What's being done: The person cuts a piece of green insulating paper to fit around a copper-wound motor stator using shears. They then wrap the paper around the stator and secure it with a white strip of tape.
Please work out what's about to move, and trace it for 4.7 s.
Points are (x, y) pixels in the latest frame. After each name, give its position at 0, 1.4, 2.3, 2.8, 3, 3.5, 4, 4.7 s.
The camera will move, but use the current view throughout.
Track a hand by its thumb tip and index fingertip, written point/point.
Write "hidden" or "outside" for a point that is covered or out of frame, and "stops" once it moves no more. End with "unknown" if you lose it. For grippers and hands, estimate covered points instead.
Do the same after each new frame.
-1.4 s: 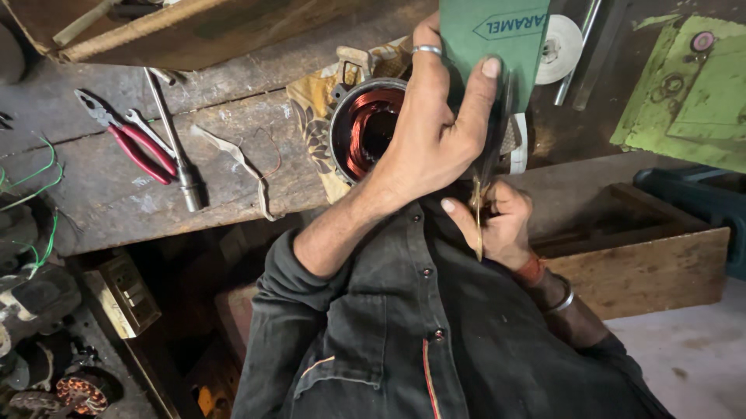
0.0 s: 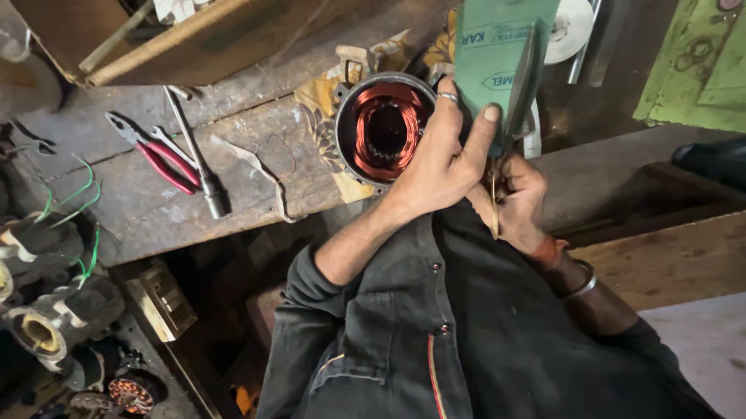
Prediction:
left hand: (492, 114)/(482, 87) (478, 82)/(479, 80) (460, 67)/(466, 70) (492, 138)/(495, 135) (481, 142)/(485, 133) (465, 80)/(472, 60) (488, 99)/(496, 82) (417, 128)/(437, 140)
right hand: (463, 177)/(479, 172) (469, 172)/(481, 165) (505, 159)/(503, 157) (508, 147)/(514, 138) (503, 141)/(515, 138) (462, 195)/(474, 180) (489, 188)/(492, 175) (540, 126)/(607, 74)

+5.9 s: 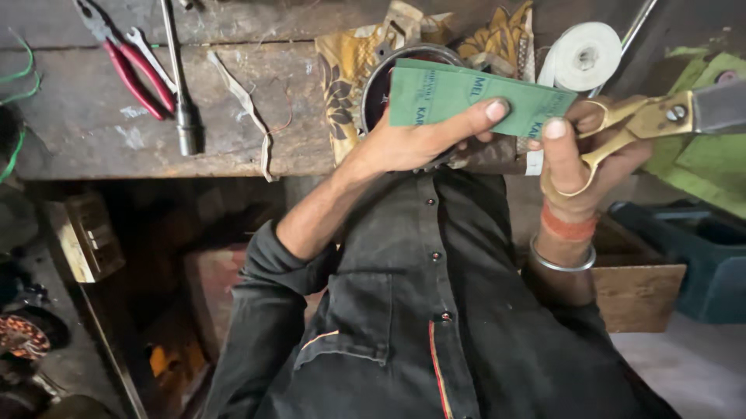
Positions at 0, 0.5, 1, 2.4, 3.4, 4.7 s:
left hand: (497, 108)/(502, 109) (485, 133)/(489, 125) (465, 150)/(470, 141) (507, 47)/(496, 14) (492, 67)/(499, 49) (526, 112)/(527, 118)
right hand: (559, 126)/(623, 95) (552, 173)/(551, 175) (513, 164)/(535, 156) (469, 215)/(484, 196) (457, 193)/(482, 197) (490, 173)/(501, 165)

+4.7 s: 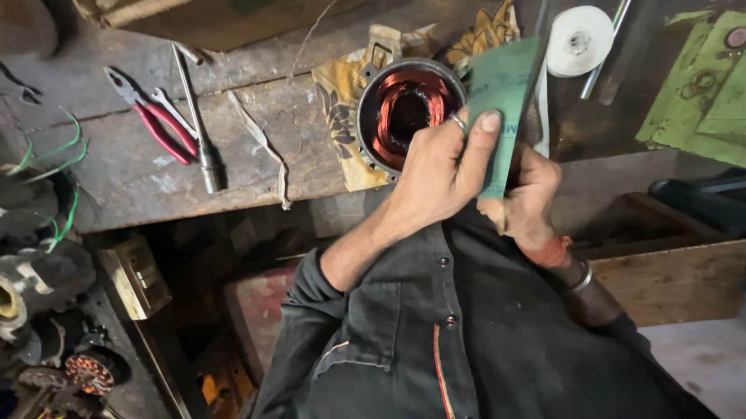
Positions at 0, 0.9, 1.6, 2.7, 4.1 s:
left hand: (494, 120)/(501, 124) (507, 143)/(509, 134) (508, 89)/(498, 100) (511, 112)/(507, 99) (508, 134)/(490, 127)
right hand: (480, 177)/(491, 168) (529, 136)/(552, 145) (480, 214)/(496, 193) (479, 192)/(498, 183) (539, 169)/(575, 162)

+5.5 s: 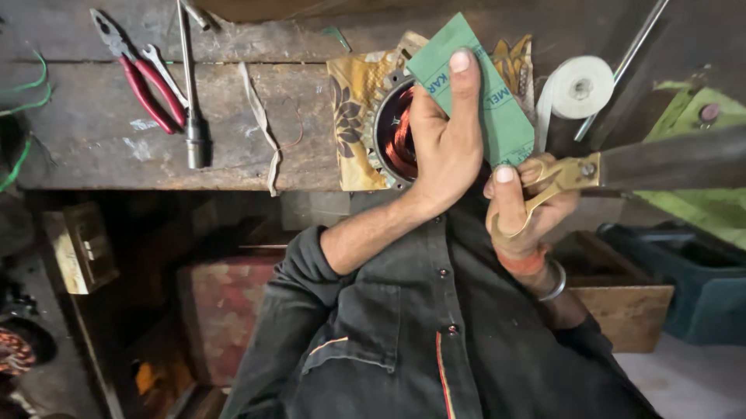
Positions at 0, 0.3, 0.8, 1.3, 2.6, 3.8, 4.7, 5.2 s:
left hand: (459, 68)/(486, 94) (443, 72)/(470, 77) (488, 42)/(487, 31) (529, 76)/(515, 70) (535, 104)/(524, 99) (527, 130)/(520, 111) (523, 138)/(522, 132) (522, 121)/(529, 119)
right hand: (503, 169)/(518, 180) (500, 166)/(522, 170) (489, 177)/(502, 181) (476, 207)/(491, 189) (476, 203)/(493, 190) (520, 193)/(536, 176) (557, 197)/(599, 187) (558, 191)/(570, 180)

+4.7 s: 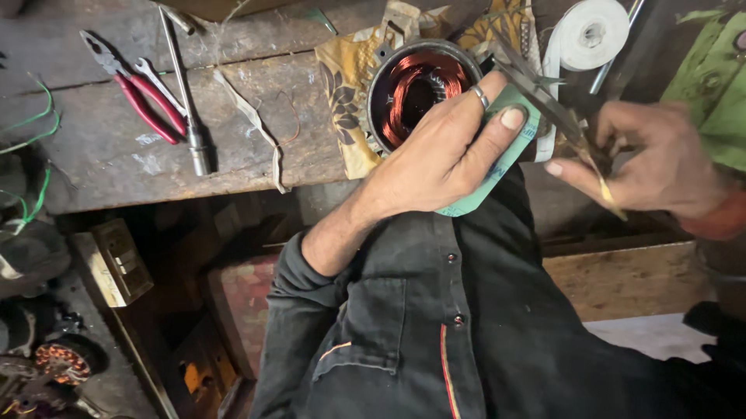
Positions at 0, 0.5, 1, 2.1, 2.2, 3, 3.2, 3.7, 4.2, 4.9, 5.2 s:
left hand: (512, 121)/(512, 112) (510, 101)/(519, 96) (423, 38)/(474, 49) (426, 43)/(472, 44) (424, 50)/(465, 41) (498, 81)/(491, 58) (503, 83)/(492, 65) (504, 88)/(495, 69) (506, 90)/(497, 66) (524, 120)/(528, 100) (500, 145)/(511, 126)
right hand: (560, 172)/(605, 157) (560, 166)/(572, 153) (501, 134)/(518, 133) (488, 141)/(506, 141) (487, 145)/(504, 140) (484, 193)/(492, 160) (483, 192)/(493, 159) (477, 186)/(499, 170) (484, 193)/(493, 185) (509, 204)/(519, 178) (533, 206)/(538, 179)

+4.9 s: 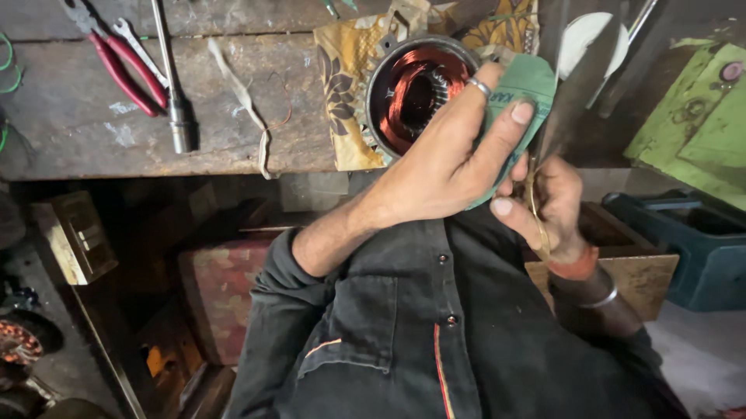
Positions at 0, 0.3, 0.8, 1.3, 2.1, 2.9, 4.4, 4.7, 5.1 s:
left hand: (527, 116)/(532, 95) (500, 142)/(512, 122) (489, 154)/(504, 135) (484, 157)/(493, 163) (495, 145)/(521, 145) (389, 58)/(426, 2) (454, 49)/(452, 23) (461, 45)/(450, 19) (476, 60)/(462, 22)
right hand: (503, 203)/(514, 177) (526, 207)/(533, 179) (519, 212)/(535, 186) (515, 214)/(535, 204) (527, 203)/(538, 190) (488, 139)/(511, 137) (494, 141)/(498, 127) (494, 142)/(495, 130) (480, 145)/(481, 136)

